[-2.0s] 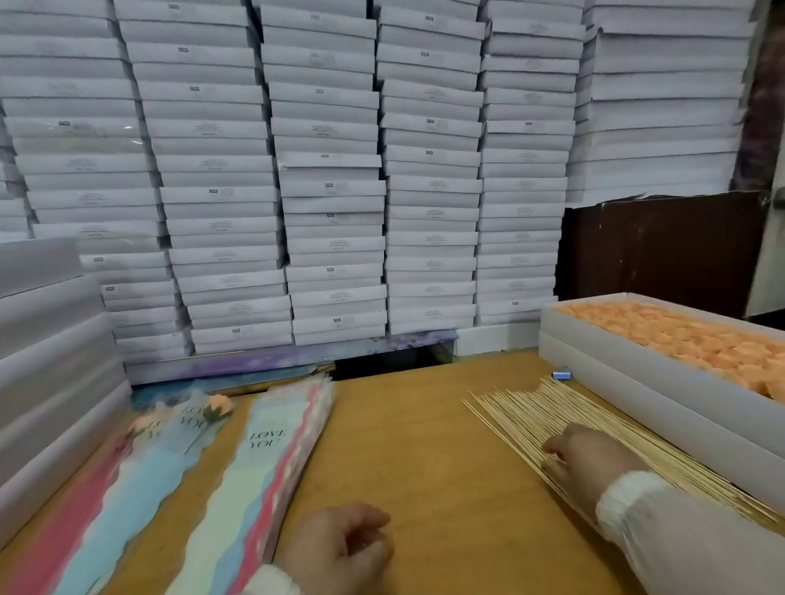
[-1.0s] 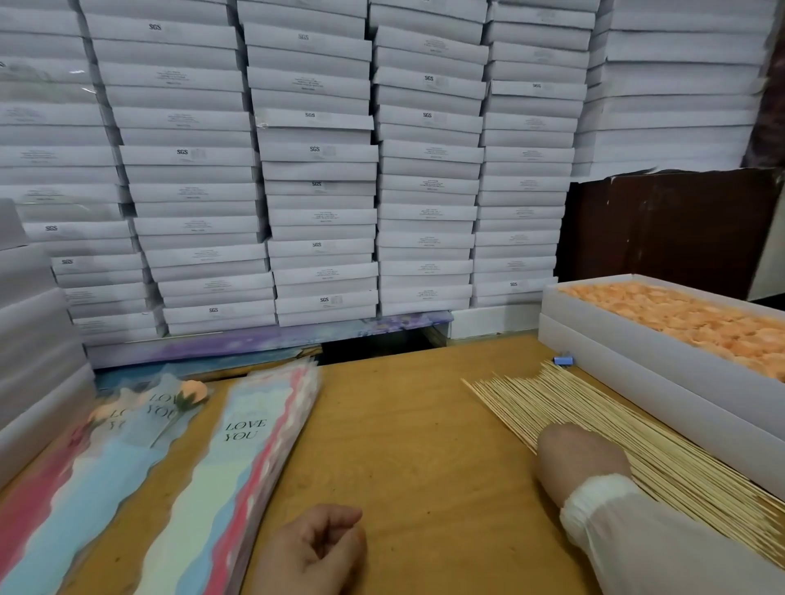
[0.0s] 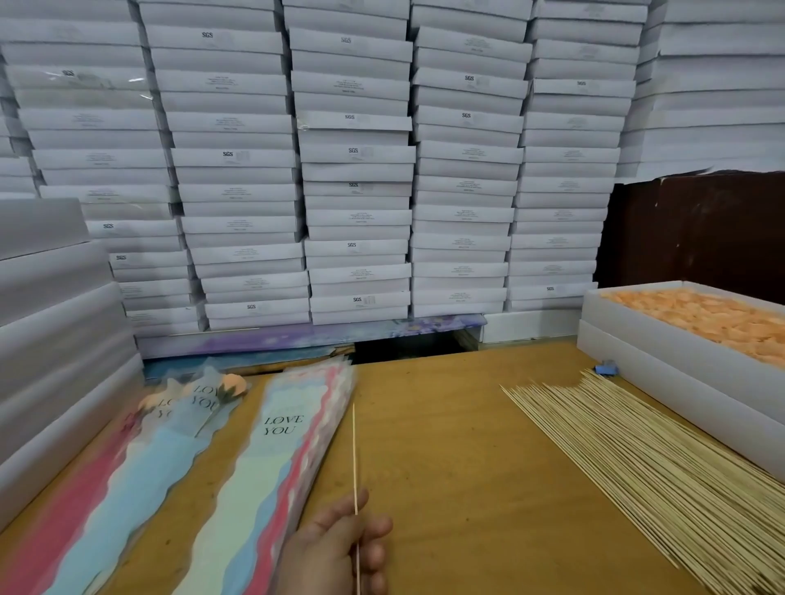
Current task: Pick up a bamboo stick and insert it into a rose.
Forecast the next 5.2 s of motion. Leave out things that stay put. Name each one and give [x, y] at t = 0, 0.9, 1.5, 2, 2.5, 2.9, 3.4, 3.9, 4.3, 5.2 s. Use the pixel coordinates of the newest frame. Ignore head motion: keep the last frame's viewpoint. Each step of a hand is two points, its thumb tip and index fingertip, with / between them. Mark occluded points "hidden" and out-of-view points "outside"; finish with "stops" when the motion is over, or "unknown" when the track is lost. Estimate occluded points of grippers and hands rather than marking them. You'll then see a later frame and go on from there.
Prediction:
bamboo stick: hidden hidden hidden [362, 513] [395, 521] [398, 523] [387, 478] [388, 493] [392, 486] [395, 487]
peach rose head: hidden hidden hidden [516, 403] [435, 445] [435, 436] [426, 430] [424, 440] [433, 434] [430, 434]

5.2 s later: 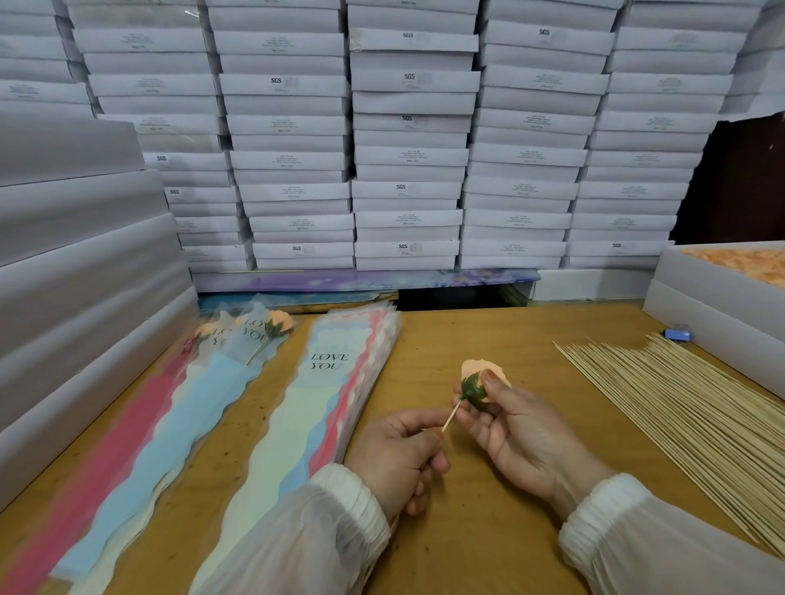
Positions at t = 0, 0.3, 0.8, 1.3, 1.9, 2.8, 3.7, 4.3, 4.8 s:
bamboo stick: [444, 428] [444, 428] [444, 428] [445, 430] [440, 425] [434, 477] [467, 460] [492, 459] [479, 428]
peach rose head: [482, 382] [482, 381] [480, 380] [479, 381] [469, 381] [487, 361] [443, 333] [488, 320] [468, 268]
left hand: [436, 433]/[455, 413] [435, 431]/[454, 413] [435, 432]/[454, 412] [435, 433]/[455, 415] [432, 426]/[442, 425] [451, 430]/[471, 441] [475, 446]/[482, 456] [509, 491]/[508, 499] [495, 479]/[493, 481]
right hand: [475, 373]/[460, 377] [474, 373]/[461, 376] [472, 374]/[459, 377] [470, 375]/[458, 377] [462, 381]/[447, 380] [467, 396]/[464, 360] [451, 406]/[440, 409] [480, 385]/[467, 384] [465, 400]/[455, 403]

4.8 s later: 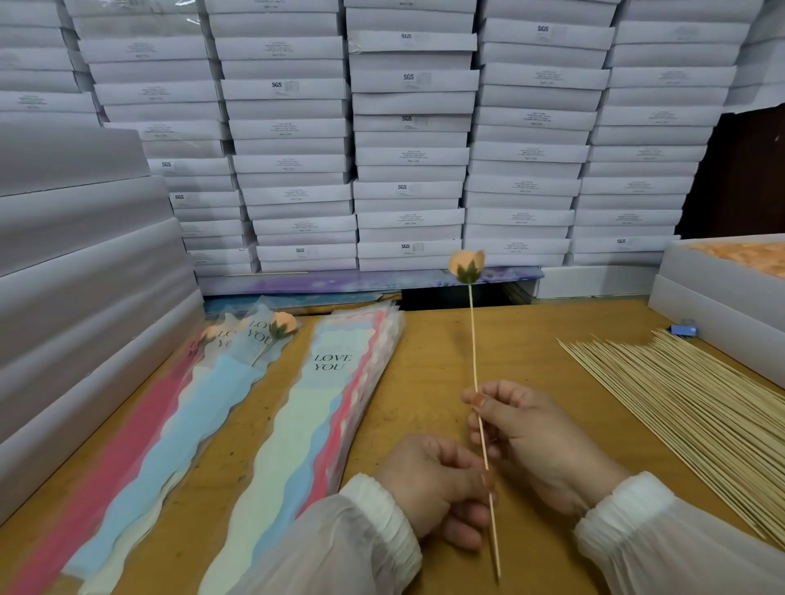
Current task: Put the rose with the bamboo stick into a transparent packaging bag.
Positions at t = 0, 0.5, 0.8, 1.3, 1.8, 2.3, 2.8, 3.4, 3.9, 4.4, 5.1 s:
bamboo stick: [481, 426] [485, 440] [483, 438] [485, 438] [492, 427] [468, 442] [470, 448] [468, 442] [506, 360] [528, 349] [531, 344]
peach rose head: [467, 266] [448, 312] [444, 312] [446, 314] [457, 310] [446, 307] [447, 301] [466, 284] [560, 244] [636, 266] [607, 235]
clear and cream LOVE YOU packaging bag: [296, 433] [296, 433] [305, 425] [300, 434] [448, 478] [452, 508] [439, 530] [437, 537] [419, 544] [415, 555] [412, 558]
left hand: [497, 476]/[495, 478] [338, 365]/[318, 358] [326, 390]/[283, 388] [303, 376]/[281, 390] [419, 430]/[409, 427] [417, 406]/[444, 423] [427, 426]/[426, 428] [433, 429]/[435, 427] [453, 459]/[412, 452] [462, 473]/[413, 456] [449, 463]/[418, 446]
right hand: [467, 398]/[457, 401] [469, 406]/[456, 413] [466, 405]/[454, 413] [467, 405]/[455, 414] [474, 395]/[459, 395] [448, 423]/[446, 433] [451, 432]/[450, 437] [453, 423]/[452, 432] [499, 349]/[495, 350] [523, 334]/[520, 340] [531, 325]/[521, 322]

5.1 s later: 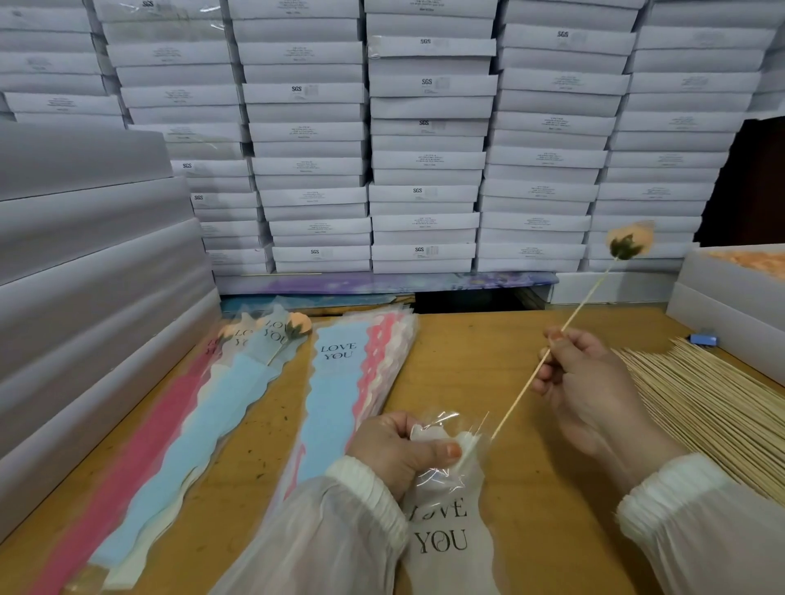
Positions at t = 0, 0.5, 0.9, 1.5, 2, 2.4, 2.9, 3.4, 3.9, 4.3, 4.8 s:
bamboo stick: [549, 350] [586, 330] [543, 350] [487, 369] [500, 402] [482, 459] [497, 474] [489, 491] [484, 511] [488, 523] [479, 529]
peach rose head: [630, 242] [716, 220] [630, 218] [539, 232] [557, 264] [490, 313] [514, 319] [511, 361] [502, 386] [493, 387] [480, 402]
clear and cream LOVE YOU packaging bag: [449, 558] [449, 560] [450, 559] [456, 558] [475, 562] [484, 560] [497, 560] [492, 559] [479, 560] stops
left hand: [467, 467]/[436, 449] [462, 460]/[428, 446] [462, 459]/[421, 445] [457, 443]/[444, 431] [489, 459]/[475, 452] [489, 458]/[481, 450] [504, 466]/[491, 453] [501, 461]/[488, 448] [495, 456]/[478, 439] [488, 436]/[472, 435] [477, 420]/[469, 423]
right hand: [550, 331]/[540, 328] [586, 310]/[578, 307] [542, 330]/[534, 327] [466, 376]/[473, 388] [514, 341]/[501, 334] [488, 361]/[472, 367] [496, 362]/[490, 364] [498, 366]/[484, 368] [504, 377]/[480, 359] [491, 376]/[477, 366] [484, 373]/[472, 401]

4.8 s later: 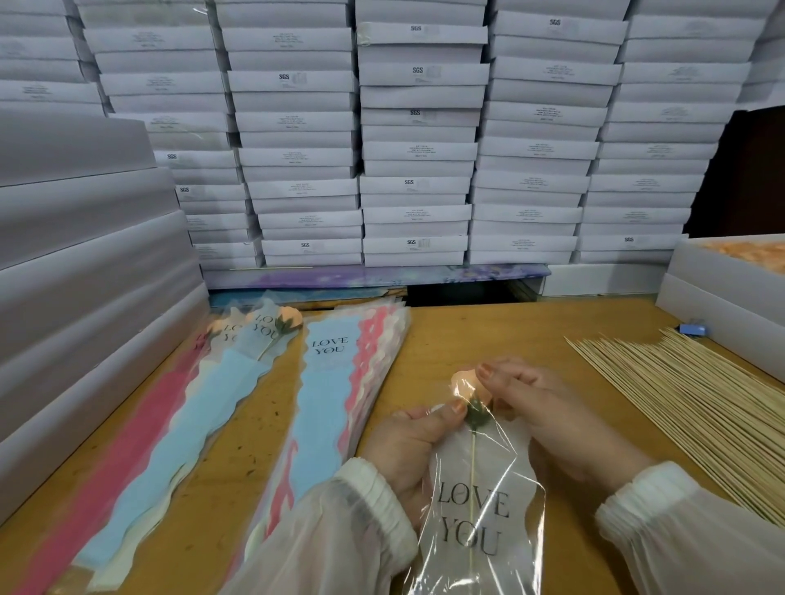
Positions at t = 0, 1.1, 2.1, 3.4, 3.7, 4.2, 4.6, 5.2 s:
bamboo stick: [472, 521] [494, 515] [457, 468] [402, 362] [383, 357] [399, 324] [373, 319] [318, 243]
peach rose head: [472, 394] [494, 406] [451, 364] [364, 306] [353, 303] [373, 270] [347, 270] [319, 205]
clear and cream LOVE YOU packaging bag: [476, 550] [484, 539] [452, 502] [450, 445] [437, 442] [441, 406] [425, 397] [309, 354]
left hand: [470, 413]/[462, 415] [464, 421]/[472, 434] [468, 441]/[461, 399] [436, 414]/[432, 382] [423, 405]/[416, 375] [462, 439]/[455, 420] [444, 415]/[436, 397] [314, 357]/[329, 329]
right hand: [476, 365]/[464, 393] [487, 362]/[475, 347] [477, 385]/[466, 397] [452, 489]/[468, 478] [457, 499]/[466, 494] [453, 467]/[467, 457] [464, 508]/[458, 492] [476, 403]/[458, 429]

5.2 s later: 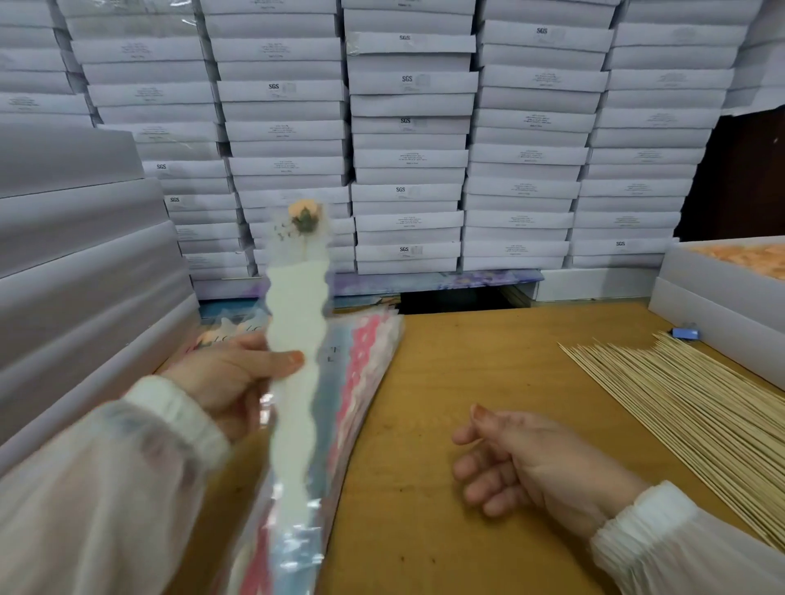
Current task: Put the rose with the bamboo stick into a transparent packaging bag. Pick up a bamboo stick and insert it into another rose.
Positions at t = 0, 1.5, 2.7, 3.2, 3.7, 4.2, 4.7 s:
bamboo stick: [304, 254] [232, 345] stops
peach rose head: [305, 216] [245, 308] stops
clear and cream LOVE YOU packaging bag: [296, 368] [202, 411] stops
bamboo stick: hidden hidden [618, 403] [641, 400] [471, 470] hidden hidden
left hand: [302, 370]/[318, 341] [535, 537]/[536, 490] [545, 524]/[535, 483] [526, 497]/[521, 472] [457, 434]/[470, 444] unknown
right hand: [468, 415]/[451, 440] [517, 390]/[509, 383] [671, 421]/[653, 434] [652, 407]/[665, 418] [486, 504]/[504, 511] unknown

